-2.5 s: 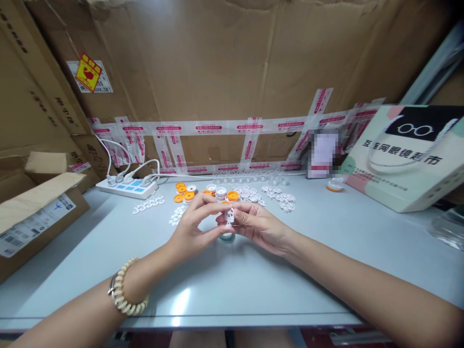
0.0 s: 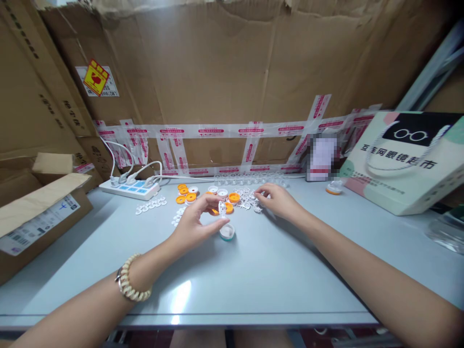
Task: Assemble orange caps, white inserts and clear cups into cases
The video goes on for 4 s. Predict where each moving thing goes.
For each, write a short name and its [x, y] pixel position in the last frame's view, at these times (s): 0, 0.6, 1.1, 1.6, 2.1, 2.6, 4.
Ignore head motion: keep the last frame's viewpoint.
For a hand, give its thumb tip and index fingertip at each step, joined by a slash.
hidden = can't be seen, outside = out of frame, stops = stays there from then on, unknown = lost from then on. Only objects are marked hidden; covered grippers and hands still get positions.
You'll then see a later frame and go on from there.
white lens holder insert: [222, 209] [227, 212] [229, 215] [231, 217] [225, 213] [227, 215] [233, 207]
small white basket clip: [256, 194] [236, 206] [232, 204] [234, 205] hidden hidden hidden
left hand: [227, 218]/[224, 203] [231, 225]/[230, 207] [232, 227]/[236, 211] [231, 226]/[236, 213] [224, 220]/[228, 213] [226, 223]/[227, 217] [229, 235]/[227, 211]
right hand: [256, 193]/[254, 198] [235, 209]/[228, 200] [233, 203]/[232, 198] [235, 203]/[236, 197] [228, 216]/[229, 206] [227, 216]/[230, 207] [230, 210]/[232, 206]

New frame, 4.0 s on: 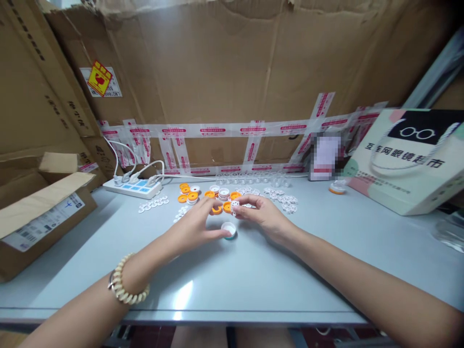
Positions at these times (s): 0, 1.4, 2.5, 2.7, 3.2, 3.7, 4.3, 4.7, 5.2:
white lens holder insert: [235, 206] [227, 222] [229, 222] [229, 223] [229, 223] [230, 221] [229, 221] [230, 222] [229, 218]
clear plastic cup: hidden [276, 183] [279, 180] [278, 180] [277, 168] [229, 211] [229, 216] [230, 218] [230, 214]
left hand: [230, 233]/[229, 210] [232, 232]/[226, 227] [229, 233]/[227, 227] [230, 233]/[227, 226] [230, 235]/[228, 225] [232, 232]/[231, 222] [232, 232]/[228, 225] [231, 233]/[228, 227] [233, 228]/[234, 220]
right hand: [232, 209]/[234, 205] [229, 225]/[221, 219] [276, 179]/[275, 177] [275, 181]/[273, 179] [277, 167]/[278, 163] [231, 214]/[228, 208] [231, 222]/[223, 213] [231, 222]/[221, 216] [229, 215]/[230, 210]

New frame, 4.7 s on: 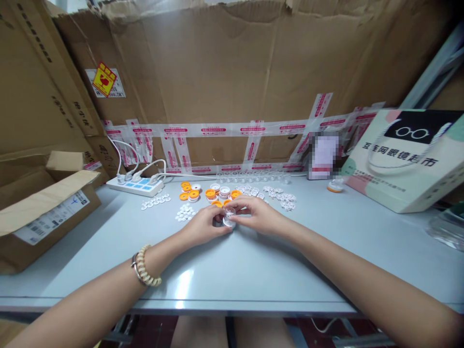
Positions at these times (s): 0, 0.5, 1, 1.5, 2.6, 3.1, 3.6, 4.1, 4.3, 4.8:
white lens holder insert: [229, 217] [228, 213] [233, 201] [234, 208] [226, 191] [224, 195] [224, 198] [224, 199] [224, 196] [235, 188]
teal and white cap: [229, 222] [228, 219] [233, 213] [234, 223] [227, 200] [228, 207] [228, 207] [227, 208] [226, 207] [233, 197]
clear plastic cup: [229, 214] [229, 210] [234, 198] [235, 205] [226, 188] [223, 193] [222, 194] [223, 195] [223, 193] [235, 185]
left hand: [231, 228]/[228, 223] [233, 224]/[233, 216] [231, 210]/[239, 206] [233, 219]/[242, 219] [229, 201]/[236, 194] [219, 192]/[227, 185] [223, 199]/[225, 193] [225, 198]/[228, 192] [219, 192]/[228, 183] [227, 201]/[228, 189]
right hand: [231, 218]/[221, 212] [228, 211]/[229, 207] [235, 195]/[230, 188] [239, 206]/[230, 197] [231, 197]/[227, 196] [230, 197]/[222, 201] [233, 199]/[226, 202] [230, 201]/[222, 202] [230, 201]/[221, 202] [237, 191]/[232, 192]

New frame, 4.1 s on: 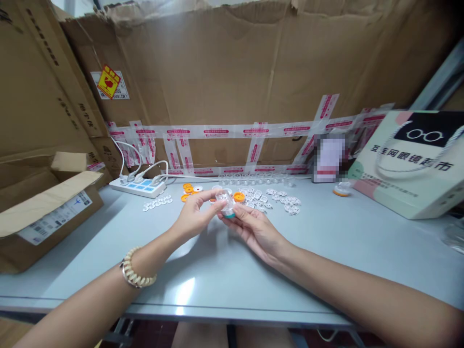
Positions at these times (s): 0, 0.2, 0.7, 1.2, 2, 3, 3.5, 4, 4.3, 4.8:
white lens holder insert: [227, 203] [227, 200] [237, 192] [235, 200] [374, 187] hidden hidden [363, 189] stops
teal and white cap: [229, 213] [228, 212] [235, 200] [233, 207] [369, 195] [365, 195] stops
clear plastic cup: [225, 199] [226, 197] [238, 188] [235, 197] [375, 186] [368, 187] [364, 188] stops
small white gear disc: hidden hidden hidden hidden hidden hidden [146, 203] [178, 186] [236, 224] [234, 228]
left hand: [227, 202]/[230, 195] [221, 195]/[231, 186] [230, 205]/[230, 192] [229, 208]/[231, 197] [226, 212]/[234, 207] [155, 181]/[158, 181] [142, 210]/[144, 208] [174, 193]/[177, 196] [230, 226]/[234, 231] [227, 231]/[234, 233]
right hand: [233, 205]/[224, 206] [233, 204]/[223, 205] [240, 194]/[235, 196] [236, 208]/[233, 202] [364, 190]/[379, 190] unknown

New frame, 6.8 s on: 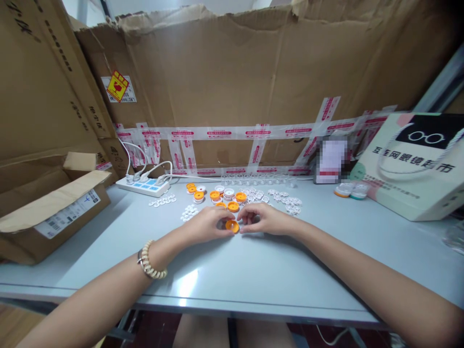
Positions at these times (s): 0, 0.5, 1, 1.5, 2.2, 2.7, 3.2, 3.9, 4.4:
small white gear disc: hidden hidden hidden [166, 204] [194, 198] [235, 216] [231, 220] stops
left hand: [233, 232]/[236, 226] [235, 234]/[235, 218] [153, 208]/[157, 209] [158, 212]/[162, 213] [189, 201]/[190, 201] [232, 218]/[232, 220] [232, 220]/[233, 224] [230, 221]/[231, 225] [226, 224]/[231, 226]
right hand: [240, 233]/[238, 224] [235, 232]/[234, 224] [235, 232]/[233, 221] [236, 233]/[233, 222] [234, 233]/[230, 222] [232, 231]/[229, 221] [232, 231]/[229, 221] [232, 230]/[229, 222] [234, 225]/[230, 214]

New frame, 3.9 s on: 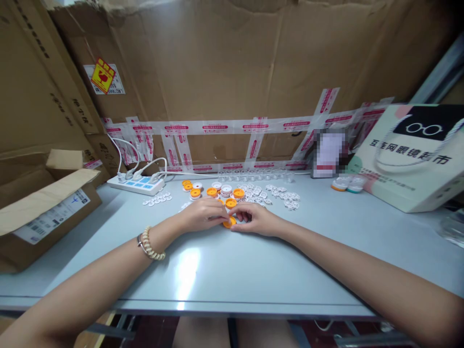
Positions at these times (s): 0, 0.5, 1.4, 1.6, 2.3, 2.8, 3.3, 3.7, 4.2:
left hand: [228, 220]/[229, 223] [224, 223]/[229, 224] [227, 224]/[231, 218] [226, 224]/[231, 220] [225, 223]/[231, 222] [225, 225]/[232, 225] [189, 196]/[190, 199] [193, 202]/[191, 203] [191, 203]/[194, 205]

